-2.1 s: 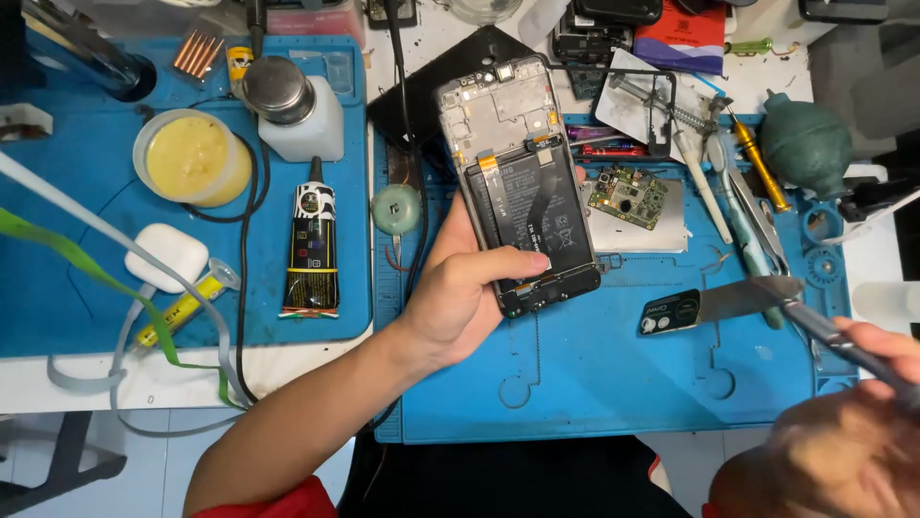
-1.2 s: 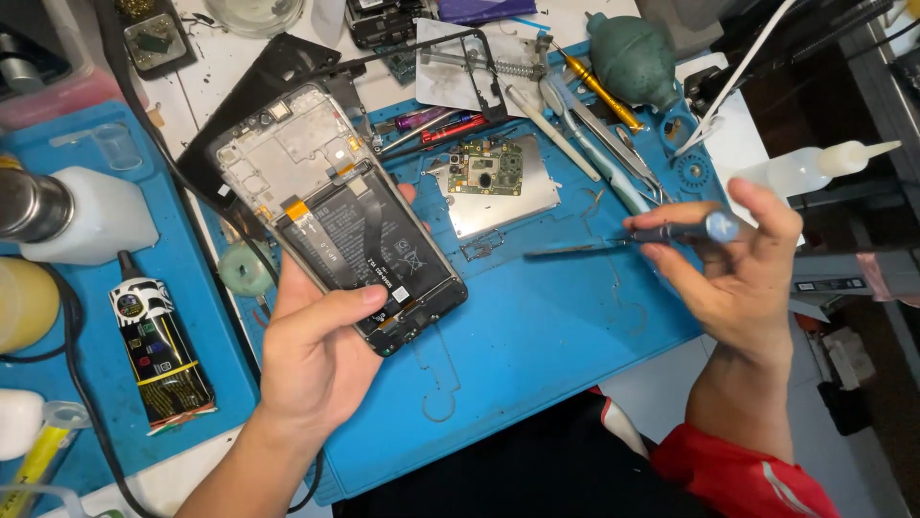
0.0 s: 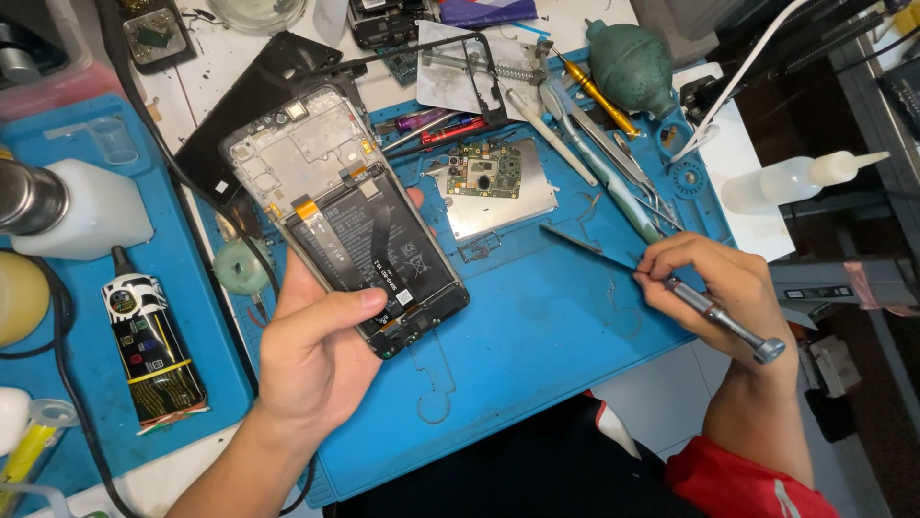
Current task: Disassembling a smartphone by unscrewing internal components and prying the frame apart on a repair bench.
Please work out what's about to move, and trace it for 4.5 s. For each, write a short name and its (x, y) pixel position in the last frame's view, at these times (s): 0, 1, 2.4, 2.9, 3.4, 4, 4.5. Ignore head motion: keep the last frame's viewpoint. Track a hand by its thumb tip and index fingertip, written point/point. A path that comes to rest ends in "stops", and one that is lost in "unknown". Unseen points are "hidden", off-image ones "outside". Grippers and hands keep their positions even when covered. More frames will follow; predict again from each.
opened smartphone with exposed battery: (348, 220) (350, 226) (292, 220) (295, 218) (313, 222) (305, 220) (303, 220)
grey precision screwdriver: (714, 312) (744, 302) (530, 199) (502, 226) (496, 274) (502, 269) (495, 272)
flat metal pry blade with black label: (592, 250) (628, 237) hidden (615, 283) stops
left hand: (379, 299)/(362, 181) (372, 297)/(360, 182) (369, 302)/(324, 180) (374, 297)/(320, 176) (392, 298)/(338, 195) (388, 297)/(334, 189) (385, 295)/(331, 188)
right hand: (641, 294)/(648, 279) (678, 260)/(676, 249) (465, 234)/(612, 145) (463, 268)/(544, 178) (462, 322)/(461, 264) (467, 313)/(483, 233) (480, 275)/(457, 229)

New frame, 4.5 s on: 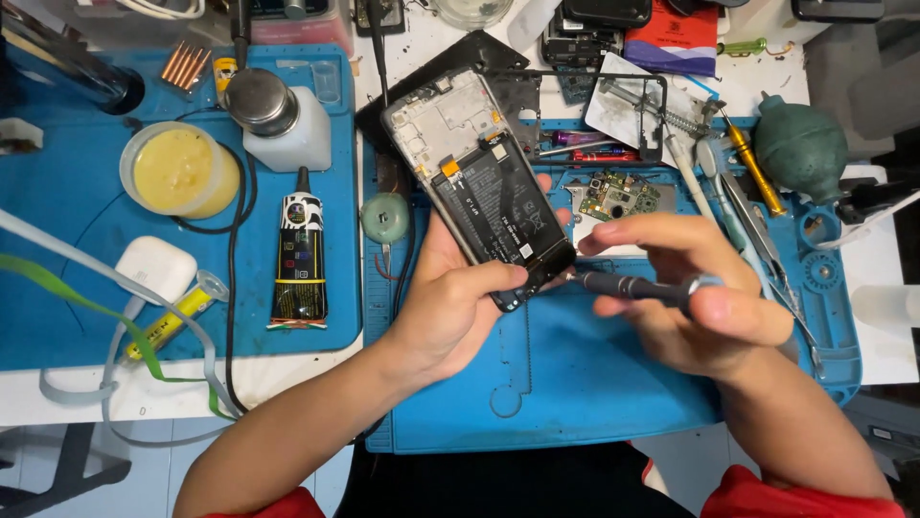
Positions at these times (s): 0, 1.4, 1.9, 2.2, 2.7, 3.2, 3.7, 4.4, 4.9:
opened smartphone with exposed battery: (480, 190) (444, 166) (552, 246) (553, 247) (532, 234) (528, 231) (528, 225) (527, 224) (520, 230)
grey precision screwdriver: (640, 288) (697, 222) (689, 205) (679, 195) (682, 188) (678, 189) (678, 189) (676, 188) (660, 197)
left hand: (529, 276)/(509, 170) (505, 216)/(511, 178) (556, 302)/(562, 271) (556, 306)/(561, 281) (529, 287)/(526, 278) (525, 284)/(525, 271) (528, 281)/(530, 259) (532, 278)/(533, 254) (523, 279)/(532, 248)
right hand: (622, 287)/(617, 238) (653, 242)/(807, 180) (647, 233)/(775, 150) (637, 231)/(743, 140) (653, 206)/(769, 123) (650, 206)/(762, 119) (651, 205)/(761, 119) (648, 208)/(748, 124) (641, 222)/(731, 118)

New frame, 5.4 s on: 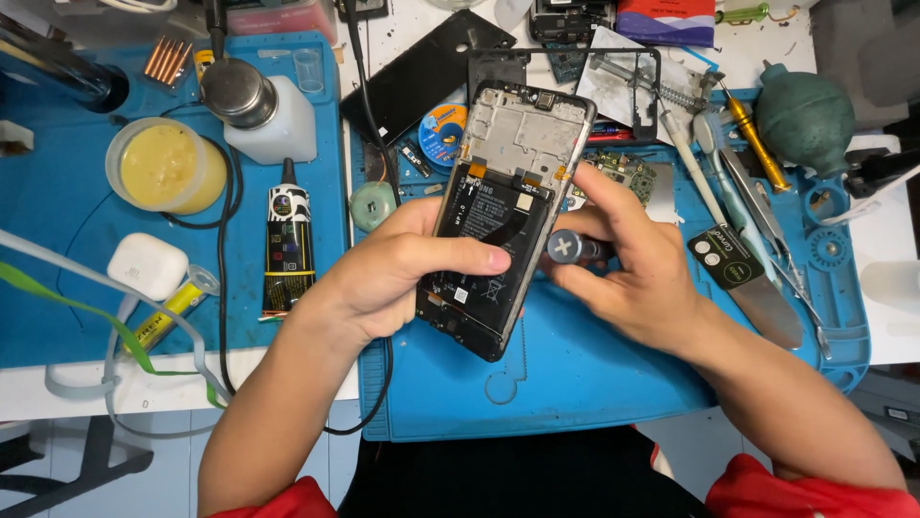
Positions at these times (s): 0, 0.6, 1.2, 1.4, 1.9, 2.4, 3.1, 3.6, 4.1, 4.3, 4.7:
opened smartphone with exposed battery: (506, 219) (395, 130) (394, 133) (389, 133) (382, 134) (384, 134) (390, 135) (433, 154) (456, 157) stops
grey precision screwdriver: (581, 249) (529, 253) (578, 200) (588, 279) (529, 324) (552, 302) (560, 296) (621, 217) (623, 252) (619, 253) (602, 274)
left hand: (504, 264)/(523, 234) (438, 177)/(436, 149) (440, 180)/(433, 144) (437, 175)/(430, 144) (429, 174)/(425, 147) (431, 175)/(428, 144) (439, 177)/(434, 148) (472, 215)/(464, 155) (499, 254)/(483, 180) stops
right hand: (555, 258)/(582, 169) (516, 263)/(520, 176) (580, 221)/(570, 183) (556, 266)/(552, 274) (540, 287)/(499, 287) (564, 281)/(531, 279) (574, 281)/(546, 284) (625, 247)/(616, 216) (612, 271)/(639, 240) (609, 272)/(633, 241) (568, 305)/(613, 266)

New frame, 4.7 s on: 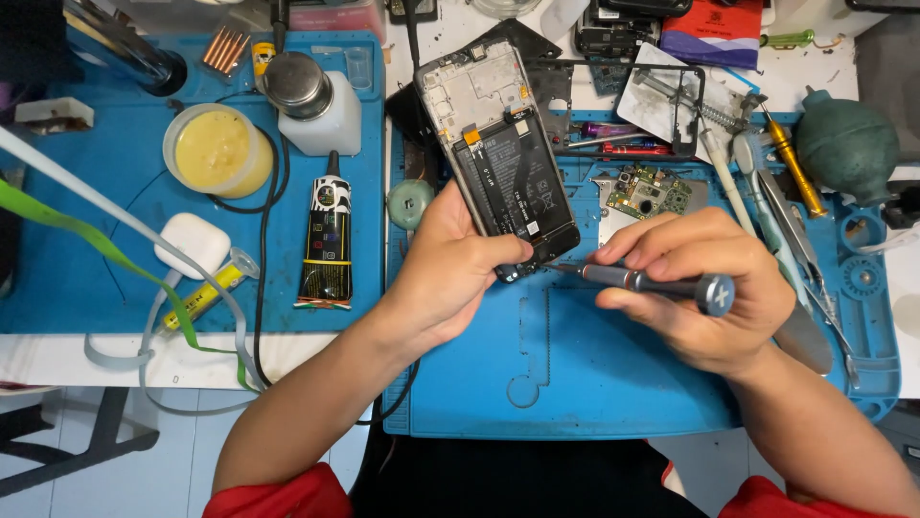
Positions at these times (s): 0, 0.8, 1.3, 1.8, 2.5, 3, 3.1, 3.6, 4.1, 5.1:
opened smartphone with exposed battery: (497, 160) (477, 148) (475, 150) (472, 147) (480, 154) (455, 140) (467, 154) (559, 230) (562, 237) (555, 226)
grey precision screwdriver: (643, 281) (608, 281) (613, 275) (600, 279) (623, 268) (680, 231) (702, 211) (691, 188) (698, 181) (712, 175)
left hand: (535, 250)/(525, 187) (525, 235)/(505, 172) (525, 234)/(504, 173) (521, 232)/(498, 170) (527, 237)/(506, 172) (506, 197)/(490, 154) (508, 185)/(508, 157) (572, 247)/(560, 259) (577, 254)/(579, 253) (567, 250)/(564, 246)
right hand: (605, 309)/(656, 273) (629, 260)/(667, 306) (652, 248)/(679, 292) (661, 278)/(655, 301) (604, 276)/(634, 245) (644, 249)/(781, 212) (663, 228)/(810, 178) (656, 216)/(773, 135) (661, 208)/(785, 129) (679, 196)/(810, 118)

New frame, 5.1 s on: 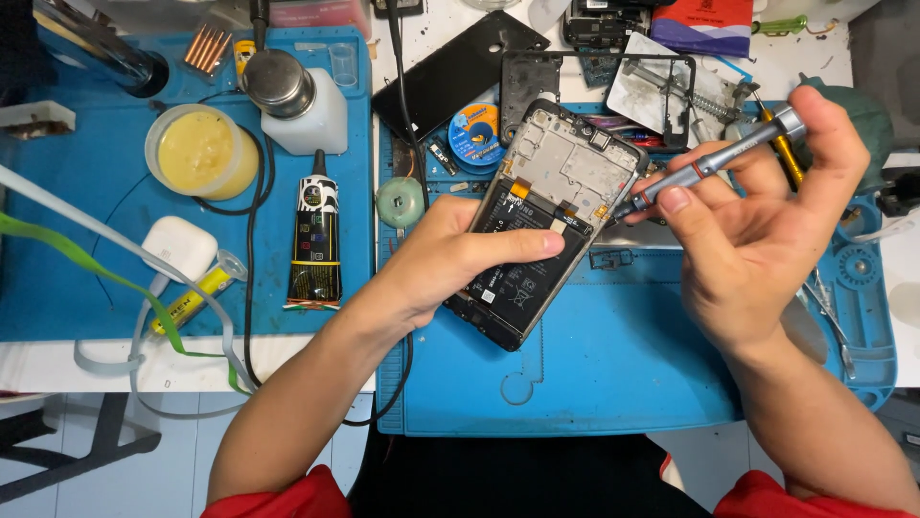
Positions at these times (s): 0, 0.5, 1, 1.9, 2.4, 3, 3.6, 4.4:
opened smartphone with exposed battery: (545, 223) (543, 222) (497, 179) (460, 163) stops
grey precision screwdriver: (704, 167) (702, 169) (574, 291) (565, 246) (561, 268) (553, 275) stops
left hand: (558, 247)/(555, 243) (557, 245)/(553, 245) (510, 184)/(511, 207) (472, 168)/(499, 180) (474, 168)/(493, 188) (475, 167)/(484, 194) (475, 167)/(488, 188) (477, 169)/(489, 187)
right hand: (671, 190)/(803, 107) (670, 194)/(798, 109) (567, 327)/(529, 249) (565, 258)/(545, 191) (565, 284)/(532, 212) (576, 300)/(527, 228) (583, 290)/(533, 223) (582, 293)/(531, 230)

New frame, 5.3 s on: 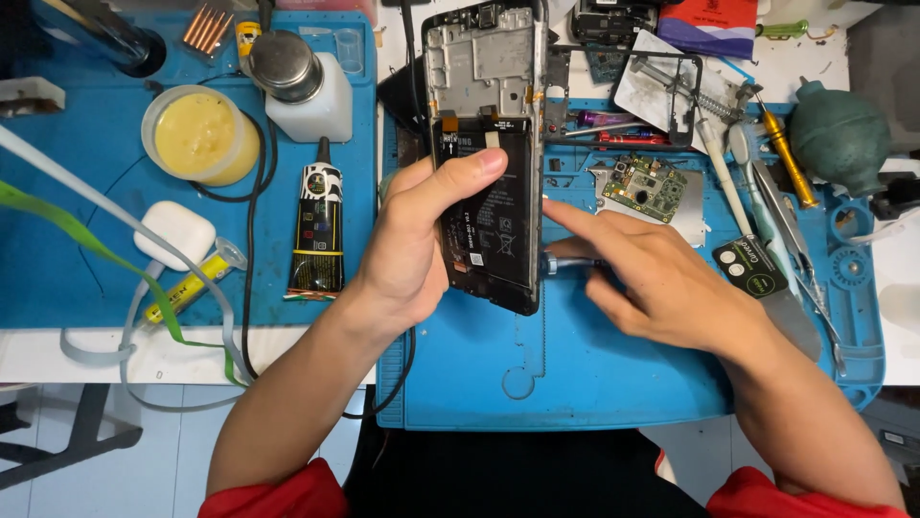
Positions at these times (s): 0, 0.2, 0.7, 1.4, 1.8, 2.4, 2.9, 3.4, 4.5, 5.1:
opened smartphone with exposed battery: (486, 152) (487, 152) (487, 151) (486, 140) (491, 131) (493, 134) (492, 133) (498, 143) stops
grey precision screwdriver: (572, 262) (564, 270) (562, 262) (733, 208) (655, 257) (637, 269) (614, 301) (601, 308) (598, 317) (609, 319)
left hand: (498, 159)/(518, 168) (498, 156)/(507, 179) (499, 158)/(514, 172) (524, 187)/(521, 134) (535, 220)/(517, 146) (530, 221)/(513, 159) (528, 216)/(510, 144) (531, 219)/(518, 157) stops
right hand: (599, 275)/(550, 204) (587, 291)/(540, 226) (586, 282)/(541, 217) (704, 235)/(723, 193) (630, 275)/(656, 247) (617, 290)/(640, 261) (588, 316)/(658, 289) (570, 340)/(647, 346) (601, 328)/(651, 363) (585, 354)/(633, 346)

